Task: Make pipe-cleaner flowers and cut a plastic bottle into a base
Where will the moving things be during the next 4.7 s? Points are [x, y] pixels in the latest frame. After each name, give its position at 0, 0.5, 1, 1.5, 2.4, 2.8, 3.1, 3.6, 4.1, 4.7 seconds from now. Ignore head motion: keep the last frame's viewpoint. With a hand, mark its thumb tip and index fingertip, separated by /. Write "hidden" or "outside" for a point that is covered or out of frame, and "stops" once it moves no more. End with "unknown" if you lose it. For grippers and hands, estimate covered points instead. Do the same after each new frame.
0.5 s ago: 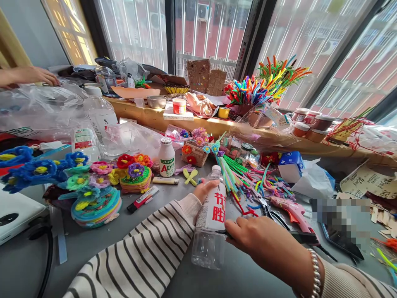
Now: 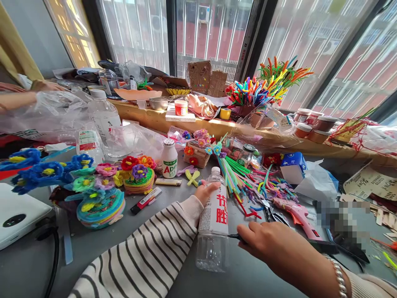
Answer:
black craft knife: [240, 238] [237, 237] [237, 238] [245, 241] [245, 242] [245, 243] [241, 240] [241, 241] [249, 243] [246, 239]
right hand: [240, 241]/[245, 242] [239, 244]/[244, 243] [240, 246]/[246, 244] [242, 246]/[247, 246] [244, 247]/[250, 248] [242, 247]/[248, 247] [241, 247]/[246, 247] [242, 248]/[247, 246] [254, 250]/[258, 250] [256, 243]/[256, 246]

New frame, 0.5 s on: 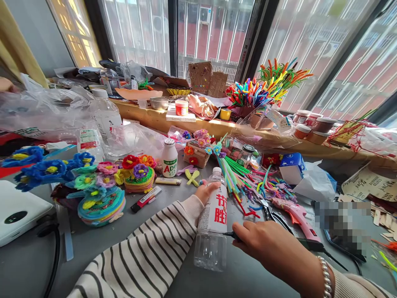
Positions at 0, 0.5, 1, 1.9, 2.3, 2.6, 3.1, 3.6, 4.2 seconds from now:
black craft knife: [236, 236] [235, 237] [244, 241] [244, 241] [244, 242] [239, 239] [240, 240] [247, 242] [244, 238]
right hand: [238, 244]/[242, 242] [239, 245]/[245, 243] [240, 245]/[246, 245] [243, 246]/[248, 247] [241, 246]/[246, 246] [239, 246]/[245, 246] [240, 247]/[246, 245] [252, 249]/[256, 249] [254, 242]/[254, 245]

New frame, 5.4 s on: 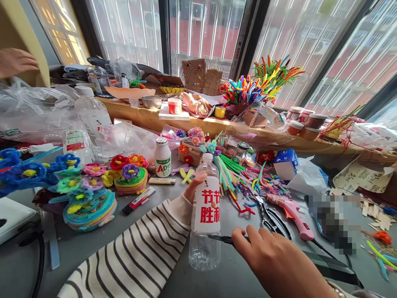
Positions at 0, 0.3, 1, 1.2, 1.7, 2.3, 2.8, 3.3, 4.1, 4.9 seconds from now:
clear plastic bottle with red-lettered white label: [206, 212] [207, 212] [208, 212] [212, 205] [218, 177] [218, 163] [221, 166] [221, 169] [222, 166] [225, 163]
black craft knife: [230, 240] [230, 237] [230, 233] [240, 224] [245, 201] [241, 189] [242, 192] [242, 189] [239, 197] [240, 198]
left hand: [206, 175]/[213, 174] [207, 177]/[212, 175] [208, 175]/[215, 178] [202, 167]/[216, 173] [214, 185]/[218, 170] [228, 201]/[224, 186] [230, 204]/[226, 196] [228, 203]/[222, 186] [227, 200]/[229, 193] [229, 204]/[225, 183]
right hand: [254, 244]/[242, 241] [254, 239]/[245, 241] [257, 233]/[245, 239] [259, 227]/[249, 231] [262, 207]/[251, 202] [257, 200]/[248, 192] [259, 201]/[250, 198] [255, 197]/[250, 197] [261, 206]/[247, 196] [260, 204]/[247, 198]

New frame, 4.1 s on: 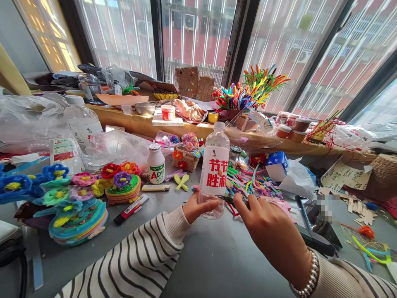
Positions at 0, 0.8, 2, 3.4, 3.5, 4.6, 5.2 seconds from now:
clear plastic bottle with red-lettered white label: [215, 171] [218, 168] [217, 200] [213, 200] [212, 201] [210, 198] [212, 198]
black craft knife: [232, 201] [233, 202] [219, 224] [218, 224] [217, 225] [214, 223] [213, 216]
left hand: [220, 204]/[223, 197] [222, 208]/[218, 188] [203, 226]/[201, 201] [203, 226]/[198, 209] [202, 226]/[195, 209] [197, 218]/[188, 209] [197, 225]/[194, 209]
right hand: [253, 209]/[239, 199] [252, 206]/[240, 202] [225, 232]/[226, 232] [223, 232]/[224, 230] [223, 233]/[224, 231] [219, 230]/[220, 228] [217, 222]/[221, 222]

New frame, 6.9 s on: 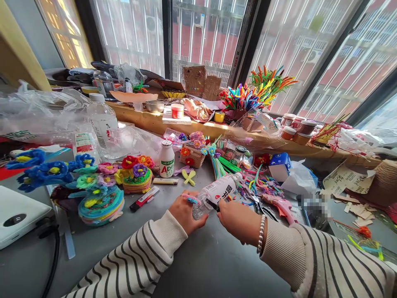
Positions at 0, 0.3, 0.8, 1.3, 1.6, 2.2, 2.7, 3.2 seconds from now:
right hand: [220, 214]/[223, 213] [220, 218]/[223, 217] [222, 218]/[224, 217] [224, 215]/[226, 213] [223, 217]/[223, 215] [224, 215]/[226, 213] [224, 211]/[229, 220] unknown

